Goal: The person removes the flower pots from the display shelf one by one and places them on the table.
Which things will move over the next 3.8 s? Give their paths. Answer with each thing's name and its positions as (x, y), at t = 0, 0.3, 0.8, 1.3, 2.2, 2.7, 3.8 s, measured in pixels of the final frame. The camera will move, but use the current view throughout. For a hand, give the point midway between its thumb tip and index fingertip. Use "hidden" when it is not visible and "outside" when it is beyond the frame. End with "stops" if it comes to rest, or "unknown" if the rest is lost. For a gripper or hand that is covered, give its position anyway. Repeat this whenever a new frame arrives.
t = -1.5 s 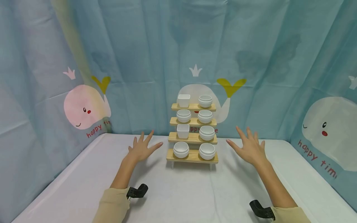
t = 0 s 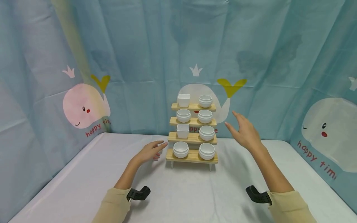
left hand: (161, 144) (161, 146) (162, 151) (162, 153) stops
right hand: (227, 118) (225, 115) (223, 111) (220, 109) (213, 105) (208, 102) (193, 93)

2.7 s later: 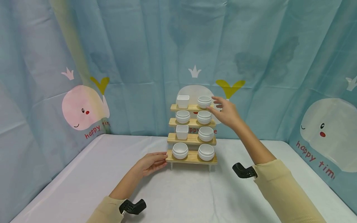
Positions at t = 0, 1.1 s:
right hand: (207, 103) (192, 94)

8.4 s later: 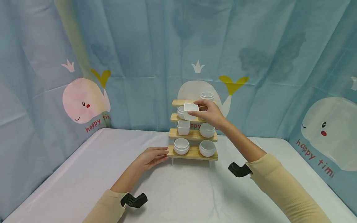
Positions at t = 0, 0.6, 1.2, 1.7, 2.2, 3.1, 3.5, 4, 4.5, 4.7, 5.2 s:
white square flower pot: (191, 111) (191, 117) (190, 122) (190, 128) (189, 135) (186, 144) (185, 147) (184, 152) (182, 156) (181, 158) (179, 163)
right hand: (188, 108) (188, 113) (187, 119) (187, 125) (186, 131) (183, 141) (182, 144) (181, 149) (179, 155) (178, 158) (176, 162)

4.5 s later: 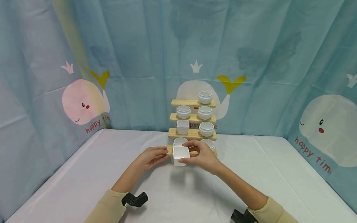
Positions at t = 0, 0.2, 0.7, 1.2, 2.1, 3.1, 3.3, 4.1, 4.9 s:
white square flower pot: (181, 155) (180, 157) (179, 162) (178, 167) (177, 171) stops
right hand: (178, 154) (177, 157) (176, 161) (174, 166) (174, 171) (174, 171) (174, 172) (176, 166) (180, 158)

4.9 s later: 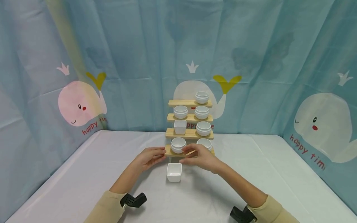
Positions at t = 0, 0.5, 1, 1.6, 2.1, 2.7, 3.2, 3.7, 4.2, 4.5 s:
right hand: (178, 157) (179, 154) (180, 147) (183, 137) (187, 127) (191, 119) (197, 111) (200, 106) (204, 102) (206, 100)

